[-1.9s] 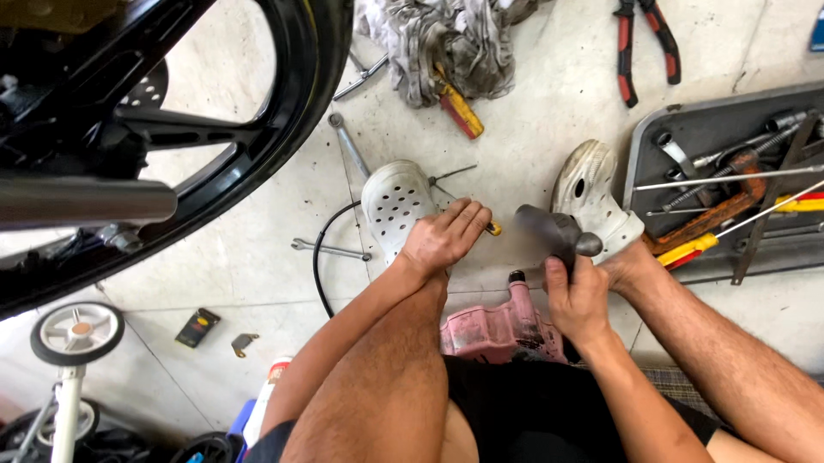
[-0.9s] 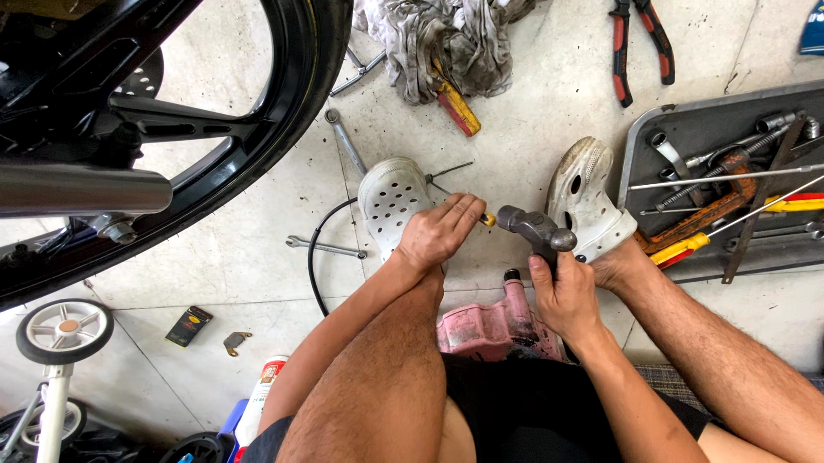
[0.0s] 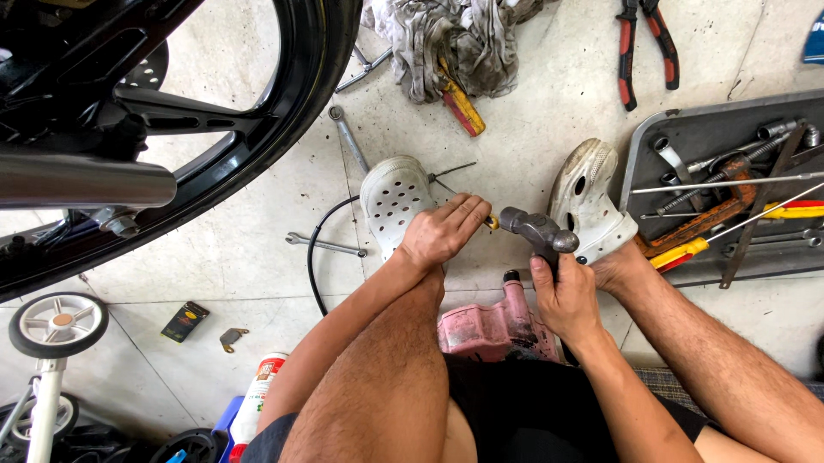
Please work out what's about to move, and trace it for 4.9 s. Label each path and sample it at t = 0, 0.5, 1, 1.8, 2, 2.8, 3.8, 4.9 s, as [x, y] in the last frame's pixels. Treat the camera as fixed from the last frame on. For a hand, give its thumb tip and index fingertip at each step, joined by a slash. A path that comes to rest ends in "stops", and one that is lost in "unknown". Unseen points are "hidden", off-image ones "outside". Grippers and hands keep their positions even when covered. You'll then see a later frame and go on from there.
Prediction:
ball-peen hammer: [547, 252] [578, 283] [560, 254] [564, 269] [559, 262] [569, 271] [559, 245] [499, 186]
small yellow-handled screwdriver: [476, 212] [476, 208] [477, 216] [474, 217] [475, 216] [474, 212] [477, 220] [554, 209]
black cable housing: [312, 244] [312, 244] [312, 244] [312, 244] [312, 244] [312, 244] [312, 244] [341, 212]
left hand: [477, 217]/[486, 204] [474, 214]/[483, 200] [477, 220]/[483, 210] [475, 220]/[480, 208] [475, 220]/[482, 209] [474, 218]/[481, 205] [480, 229]/[486, 219] [431, 139]/[425, 135]
right hand: [559, 276]/[547, 272] [559, 283]/[543, 276] [551, 260]/[556, 269] [546, 271]/[540, 280] [550, 265]/[544, 274] [544, 271]/[540, 273] [532, 240]/[545, 251] [551, 213]/[541, 204]

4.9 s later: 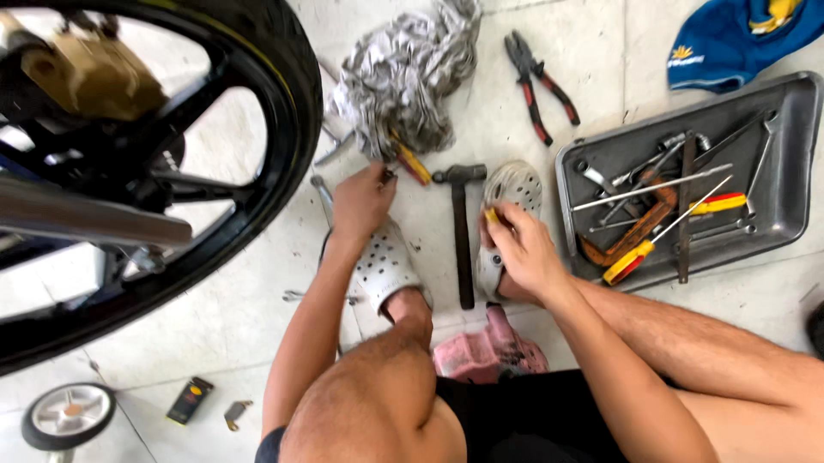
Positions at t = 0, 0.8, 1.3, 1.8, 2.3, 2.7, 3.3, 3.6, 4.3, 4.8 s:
small yellow-handled screwdriver: [493, 219] [421, 277] [416, 277] [409, 274] [407, 270] [410, 255] [425, 276] [425, 282] [420, 277] [411, 277]
black cable housing: [324, 247] [377, 269] [375, 279] [372, 276] [373, 271] [379, 260] [377, 280] [379, 284] [385, 277] [386, 279]
thin inner cable wire: hidden [391, 267] [391, 284] [388, 277] [392, 268] [398, 259] [389, 286] [387, 292] [412, 261] [415, 261]
left hand: [393, 184]/[388, 183] [375, 264]/[387, 244] [372, 274]/[388, 248] [367, 270]/[377, 257] [372, 275]/[382, 263] [375, 259]/[384, 233] [364, 278]/[392, 261] [359, 283]/[393, 259] [371, 275]/[388, 259] [372, 277]/[383, 262]
right hand: [490, 220]/[484, 218] [459, 288]/[424, 263] [445, 286]/[417, 265] [440, 285]/[404, 264] [430, 267]/[403, 261] [441, 267]/[413, 251] [454, 286]/[429, 266] [456, 292]/[427, 272] [464, 300]/[428, 275] [447, 297]/[420, 275]

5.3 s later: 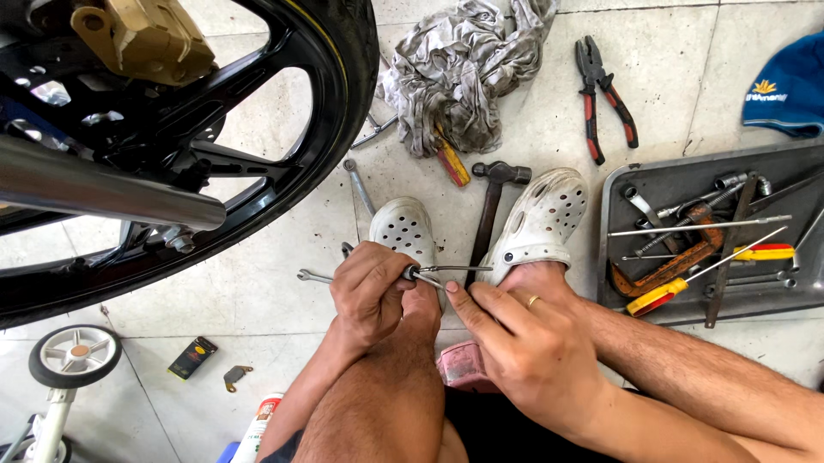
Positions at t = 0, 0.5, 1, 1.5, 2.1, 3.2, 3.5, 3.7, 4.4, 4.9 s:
small yellow-handled screwdriver: [444, 287] [430, 276] [430, 274] [426, 275] [438, 283] [411, 280] [413, 286] [408, 285] [436, 290] [433, 292]
black cable housing: [409, 273] [398, 261] [398, 263] [396, 264] [409, 269] [385, 265] [389, 279] [382, 273] [407, 282] [407, 283]
thin inner cable wire: [457, 268] [447, 250] [444, 248] [446, 258] [457, 267] [429, 245] [436, 270] [431, 261] [452, 280] [456, 276]
left hand: [407, 273]/[414, 265] [396, 262]/[399, 253] [397, 265]/[399, 254] [394, 262]/[396, 256] [408, 267]/[411, 257] [381, 274]/[385, 257] [390, 288]/[386, 272] [379, 274]/[380, 266] [405, 289]/[408, 270] [402, 292]/[405, 271]
right hand: [477, 318]/[452, 285] [463, 305]/[433, 273] [463, 309]/[431, 274] [457, 302]/[427, 272] [474, 308]/[436, 276] [444, 316]/[413, 280] [454, 319]/[414, 286] [443, 314]/[407, 282] [469, 311]/[437, 288] [470, 334]/[436, 292]

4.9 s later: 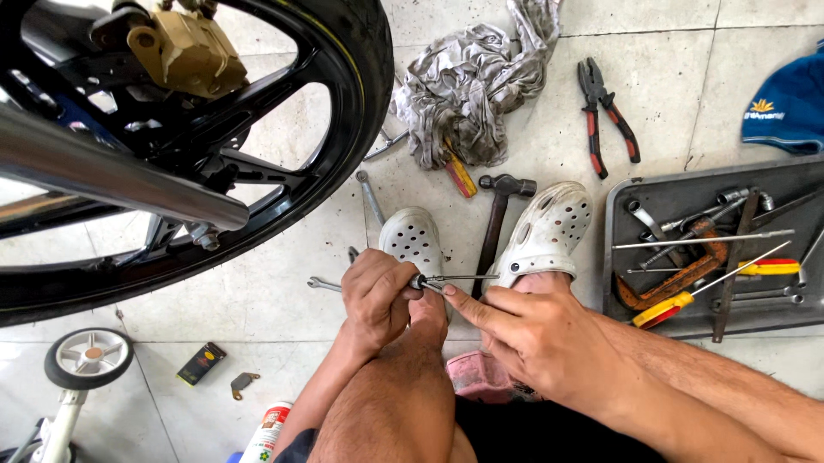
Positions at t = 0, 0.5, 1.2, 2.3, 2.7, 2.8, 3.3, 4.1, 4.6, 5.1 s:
small yellow-handled screwdriver: [442, 292] [428, 287] [438, 310] [466, 327] outside hidden hidden outside outside outside
black cable housing: [417, 282] [396, 276] [401, 293] [419, 290] outside outside hidden hidden hidden outside
thin inner cable wire: [463, 277] [432, 266] [447, 289] [467, 280] outside outside hidden hidden outside outside
left hand: [412, 289]/[415, 271] [397, 281]/[404, 272] [401, 302]/[400, 276] [412, 288]/[417, 281] outside outside unknown
right hand: [476, 333]/[445, 292] [463, 324]/[434, 291] [473, 342]/[442, 306] [492, 358]/[463, 327] unknown

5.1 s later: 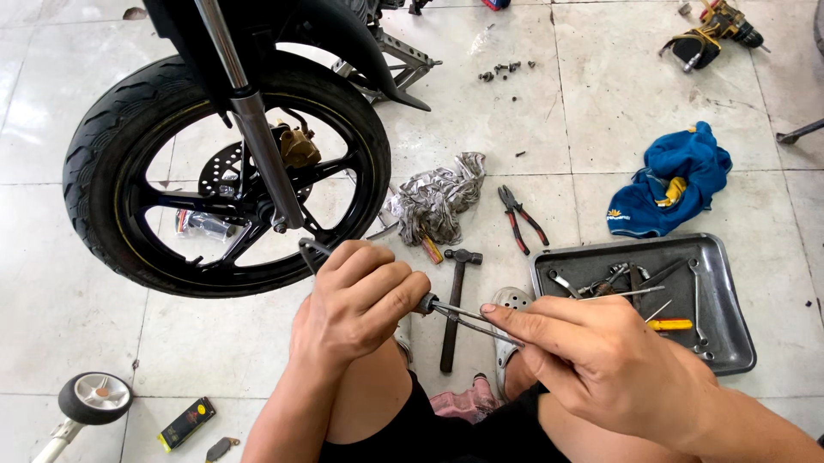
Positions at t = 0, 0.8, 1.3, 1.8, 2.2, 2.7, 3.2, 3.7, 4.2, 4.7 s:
small yellow-handled screwdriver: [487, 319] [495, 328] [496, 316] [506, 314] [494, 315] [486, 312] [500, 319] [486, 309] [473, 299] [486, 316]
black cable housing: [424, 304] [433, 313] [428, 291] [428, 286] [427, 290] [420, 279] [427, 298] [423, 280] [417, 270] [420, 293]
thin inner cable wire: [479, 328] [490, 329] [492, 293] [491, 282] [486, 290] [480, 264] [487, 296] [481, 270] [475, 250] [479, 292]
left hand: [410, 270]/[419, 283] [420, 295]/[427, 294] [431, 294]/[426, 278] [435, 290]/[425, 276] [431, 291]/[422, 277] [424, 282]/[416, 272] [430, 293]/[413, 288] [425, 278]/[414, 279] [424, 274]/[413, 270] [427, 291]/[413, 283]
right hand: [522, 334]/[483, 306] [524, 337]/[489, 314] [510, 323]/[482, 300] [511, 321]/[485, 297] [508, 328]/[480, 302] [491, 320]/[469, 294] [503, 326]/[474, 302] [490, 318]/[467, 297] [482, 314]/[463, 290] [493, 323]/[467, 302]

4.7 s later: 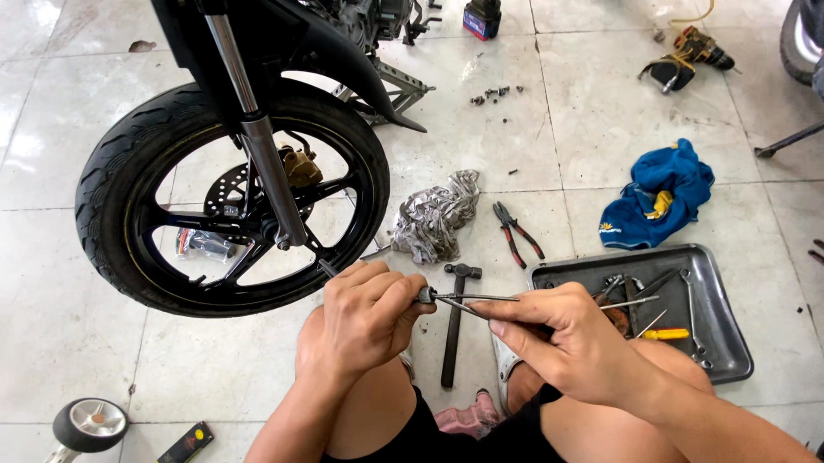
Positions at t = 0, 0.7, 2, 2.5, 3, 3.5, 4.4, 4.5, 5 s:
small yellow-handled screwdriver: [487, 316] [474, 305] [800, 135] outside [751, 319] [684, 357] [517, 312] [513, 317] [503, 322]
black cable housing: [424, 296] [420, 276] [261, 382] [332, 294] [388, 283] [412, 274] [447, 303] [442, 304] [450, 309]
thin inner cable wire: [479, 297] [469, 265] [518, 201] [612, 273] [745, 327] [618, 273] stops
left hand: [431, 293]/[417, 287] [423, 276]/[414, 278] [262, 317]/[256, 313] [332, 297]/[330, 288] [390, 290]/[387, 282] [416, 250]/[417, 252] [452, 305]/[458, 286] stops
right hand: [494, 323]/[468, 304] [481, 316]/[460, 294] [813, 94]/[821, 101] outside outside [669, 352]/[670, 352] [553, 338]/[521, 302] [555, 343]/[517, 307] [550, 344]/[505, 318]

